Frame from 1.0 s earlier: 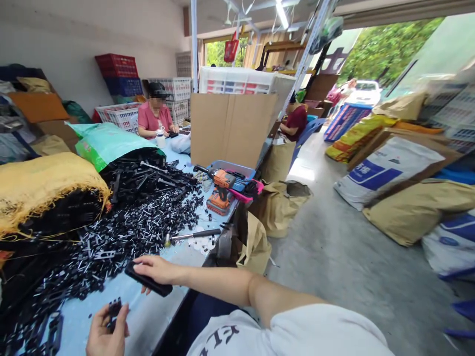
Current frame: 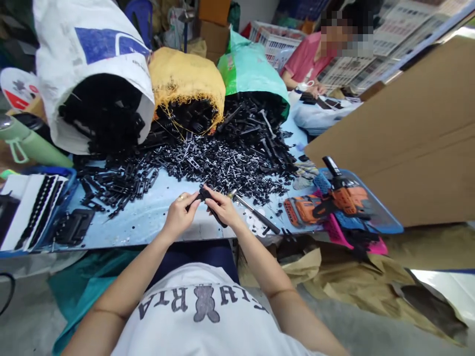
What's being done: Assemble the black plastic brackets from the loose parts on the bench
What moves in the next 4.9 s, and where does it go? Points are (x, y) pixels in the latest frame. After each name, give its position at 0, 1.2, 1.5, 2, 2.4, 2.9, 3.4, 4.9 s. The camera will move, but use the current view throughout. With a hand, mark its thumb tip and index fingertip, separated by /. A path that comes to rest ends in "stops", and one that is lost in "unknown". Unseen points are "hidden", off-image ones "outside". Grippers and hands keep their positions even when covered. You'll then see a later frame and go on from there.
black slotted base plate: (213, 207) (191, 215) (188, 215) (187, 215) (185, 216) (184, 217) (196, 212) (194, 213)
short black plastic link: (200, 196) hidden hidden hidden hidden hidden (190, 223) hidden
long black plastic arm: hidden hidden (221, 212) (210, 225) (207, 223) (207, 221) (213, 216) (205, 216)
left hand: (198, 201)/(201, 192) (192, 217)/(198, 210) (199, 218)/(201, 212) (200, 218)/(203, 212) (207, 231)/(200, 212) (204, 227)/(199, 213) (205, 195)/(206, 189) (196, 219)/(194, 206)

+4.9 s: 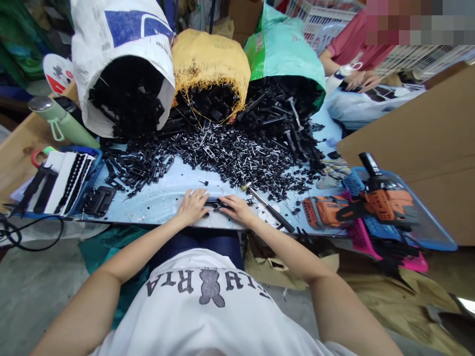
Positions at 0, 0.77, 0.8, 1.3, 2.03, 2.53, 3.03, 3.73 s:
black slotted base plate: (206, 202) (213, 236) (213, 233) (200, 176) stops
long black plastic arm: (216, 206) hidden hidden hidden (200, 184) (200, 184) hidden hidden
black slotted base plate: hidden hidden hidden hidden (232, 119) (216, 201) (215, 191) (213, 189)
short black plastic link: hidden hidden hidden hidden hidden (187, 184) (198, 187) (205, 182)
left hand: (207, 208)/(206, 195) (197, 232)/(218, 216) (201, 231)/(217, 212) (213, 188)/(209, 172) (171, 165)/(173, 166) (190, 185)/(190, 180) (202, 190)/(204, 181) (205, 186)/(209, 176)
right hand: (222, 210)/(219, 199) (215, 206)/(205, 207) (212, 201)/(204, 200) (211, 122)/(211, 118) (239, 129)/(236, 133) (219, 208)/(217, 196) (215, 188)/(210, 177) (212, 196)/(212, 179)

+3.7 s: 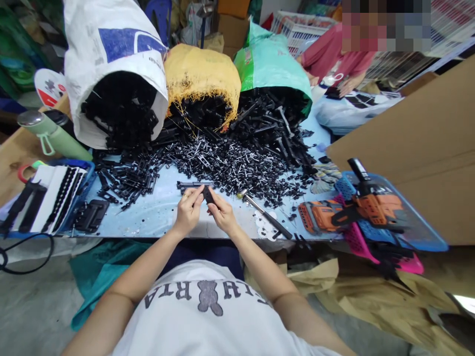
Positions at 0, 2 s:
black slotted base plate: (209, 198) (203, 217)
short black plastic link: (201, 192) (199, 227)
left hand: (201, 196)/(205, 185) (190, 226)/(195, 209)
right hand: (209, 205)/(208, 188) (225, 220)/(232, 222)

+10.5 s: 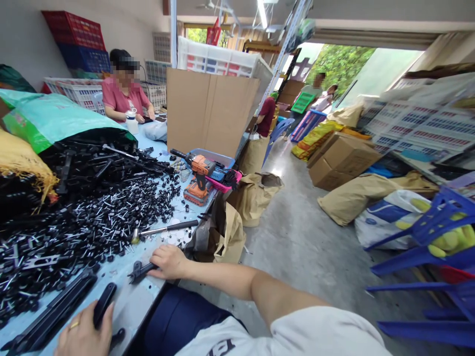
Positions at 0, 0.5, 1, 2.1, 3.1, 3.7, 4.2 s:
black slotted base plate: (102, 308) (114, 299) (114, 300) (106, 306) (95, 326) (90, 334) (110, 314)
short black plastic link: (117, 338) hidden hidden (110, 347) hidden hidden (103, 355)
long black plastic arm: (143, 271) (144, 272) (144, 272) (147, 277) (133, 296) (120, 299) (136, 292)
left hand: (111, 310)/(97, 303) (121, 299)/(114, 288) (121, 299)/(113, 287) (115, 296)/(110, 290) (139, 306)/(116, 293) (130, 306)/(111, 302) (115, 271)/(114, 266)
right hand: (147, 277)/(155, 264) (146, 278)/(156, 264) (146, 278)/(155, 264) (154, 280)/(156, 266) (141, 298)/(146, 283) (130, 297)/(137, 282) (144, 290)/(146, 277)

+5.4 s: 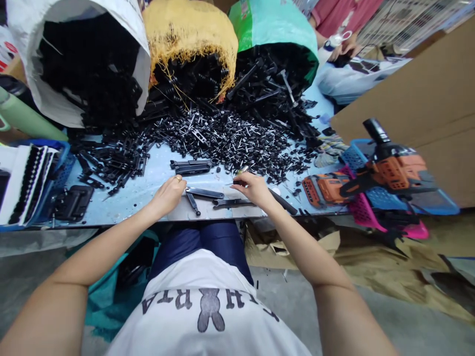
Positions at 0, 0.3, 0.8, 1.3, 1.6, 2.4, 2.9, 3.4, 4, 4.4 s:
black slotted base plate: (203, 193) (204, 193) (204, 194) (206, 196) (208, 198) (193, 180) (186, 169) stops
long black plastic arm: (232, 204) (232, 204) (226, 204) (223, 202) (228, 206) (200, 188) (190, 177) (190, 177) hidden hidden
black slotted base plate: hidden hidden hidden hidden hidden (203, 107) (223, 121) (203, 198) (206, 180) (207, 181)
short black plastic link: hidden hidden hidden hidden hidden hidden hidden (144, 176) (196, 181) (199, 176)
left hand: (181, 187)/(185, 189) (182, 186)/(186, 190) (190, 193)/(193, 188) (206, 208)/(212, 194) (213, 204)/(204, 198) (203, 192)/(202, 180) (139, 169)/(139, 170) (150, 178)/(143, 173) (200, 185)/(202, 173) (197, 182)/(201, 171)
right hand: (232, 188)/(234, 183) (229, 190)/(233, 187) (226, 194)/(228, 195) (224, 208)/(220, 195) (231, 210)/(245, 204) (209, 117)/(213, 112) (218, 124)/(215, 122) (204, 202)/(199, 191) (207, 189)/(202, 173) (206, 189)/(205, 171)

